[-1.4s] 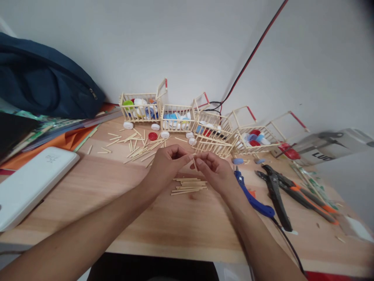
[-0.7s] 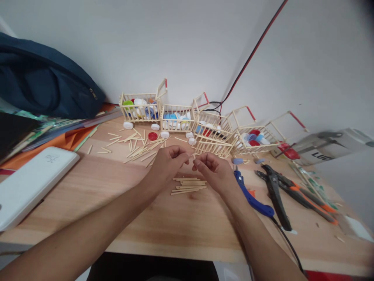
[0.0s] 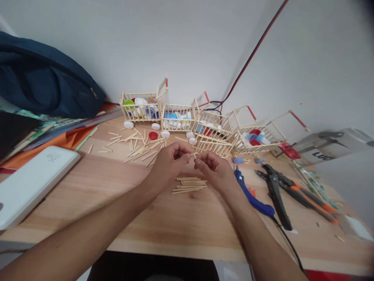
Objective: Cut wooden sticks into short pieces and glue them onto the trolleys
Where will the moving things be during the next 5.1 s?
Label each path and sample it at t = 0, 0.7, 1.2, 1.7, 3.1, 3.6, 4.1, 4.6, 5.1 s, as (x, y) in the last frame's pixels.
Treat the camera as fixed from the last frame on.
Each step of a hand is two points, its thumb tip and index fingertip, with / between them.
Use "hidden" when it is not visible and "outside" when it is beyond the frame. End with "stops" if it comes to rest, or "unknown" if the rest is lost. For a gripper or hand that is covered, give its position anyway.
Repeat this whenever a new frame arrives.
L-shaped joined wooden sticks: (194, 155) (193, 156) (190, 157) (187, 158) (194, 165) (193, 164) (190, 163) (185, 162) (186, 162)
left hand: (191, 156)/(192, 156) (192, 156)/(191, 160) (191, 154)/(187, 159) (189, 155)/(182, 159) (196, 165)/(189, 168) (188, 165)/(187, 166) (174, 168)/(178, 172) (175, 168)/(175, 174) (176, 169)/(178, 170)
right hand: (195, 160)/(196, 163) (193, 162)/(194, 166) (202, 160)/(198, 161) (196, 179)/(195, 179) (197, 162)/(194, 162) (197, 162)/(197, 166) (196, 160)/(196, 165) (192, 166)/(196, 167) (194, 168)/(195, 170)

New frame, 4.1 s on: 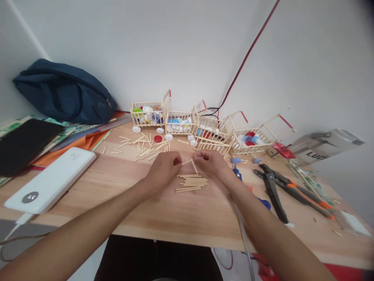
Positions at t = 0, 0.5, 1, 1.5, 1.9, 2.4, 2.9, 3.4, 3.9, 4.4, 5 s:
left hand: (178, 166)/(181, 169) (178, 166)/(178, 171) (180, 167)/(181, 168) (181, 168)/(183, 170) (180, 173)/(186, 168) (181, 171)/(187, 165) (180, 167)/(178, 167) (179, 165)/(179, 167) (184, 176)/(183, 179) (187, 170)/(188, 173) (194, 174)/(193, 175)
right hand: (197, 159)/(197, 164) (194, 164)/(197, 166) (195, 167)/(196, 169) (196, 166)/(196, 168) (196, 166)/(196, 168) (199, 164)/(197, 165) (199, 165)/(198, 166) (204, 162)/(203, 166) (220, 153)/(220, 159) (216, 154)/(215, 160) (193, 166)/(196, 172)

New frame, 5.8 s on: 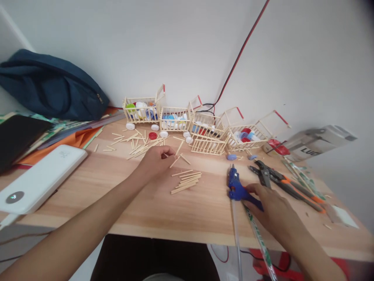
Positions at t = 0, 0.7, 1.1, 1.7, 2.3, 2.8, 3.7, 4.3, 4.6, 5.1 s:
long wooden stick: (178, 150) (174, 154) (175, 156) (172, 160) (171, 160) (156, 162) hidden hidden hidden hidden
blue hot glue gun: (238, 190) (267, 184) (231, 155) (207, 150) (206, 151) (222, 148) (252, 142) (275, 142) (273, 143) (270, 143)
green and white plastic wrapper: (261, 242) (259, 222) (233, 203) (209, 195) (206, 192) (215, 190) (236, 184) (258, 184) stops
left hand: (176, 158)/(175, 161) (171, 163)/(174, 158) (172, 161)/(172, 163) (172, 162)/(173, 159) (173, 159)/(171, 158) (182, 182)/(186, 184) (158, 156)/(158, 160) (166, 154)/(173, 147) (177, 154)/(180, 146) (183, 152)/(178, 144)
right hand: (247, 198)/(247, 192) (258, 194)/(267, 184) (232, 162)/(219, 167) (210, 158)/(208, 172) (209, 158)/(211, 172) (223, 153)/(224, 171) (255, 148)/(242, 157) (281, 146)/(259, 156) (277, 146)/(258, 158) (273, 146)/(257, 157)

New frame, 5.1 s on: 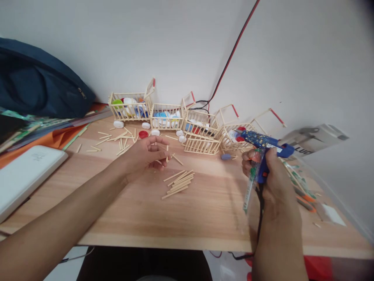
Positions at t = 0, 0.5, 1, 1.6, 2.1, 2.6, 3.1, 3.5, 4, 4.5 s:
blue hot glue gun: (265, 144) (233, 150) (207, 154) (195, 158) stops
green and white plastic wrapper: (250, 186) (234, 192) (217, 198) (208, 196) (207, 195) (206, 194) (207, 196) (207, 195) (207, 196) (208, 201)
left hand: (173, 154)/(168, 144) (168, 155)/(168, 147) (172, 156)/(169, 150) (159, 158)/(164, 156) (162, 159)/(165, 161) (159, 157)/(164, 156) (167, 164)/(162, 163) (162, 164)/(162, 166) stops

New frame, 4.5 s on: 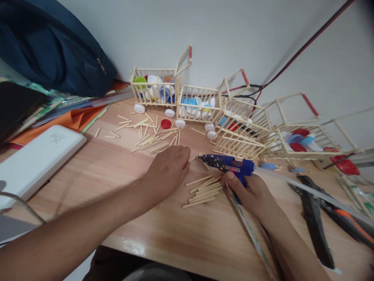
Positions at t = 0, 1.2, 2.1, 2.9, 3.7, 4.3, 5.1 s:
green and white plastic wrapper: (247, 229) (244, 230) (241, 230) (234, 223) (231, 228) stops
right hand: (225, 172)/(227, 186) (225, 174)/(234, 190) (225, 173)/(234, 192) (229, 173)/(233, 191) (225, 173)/(226, 188) stops

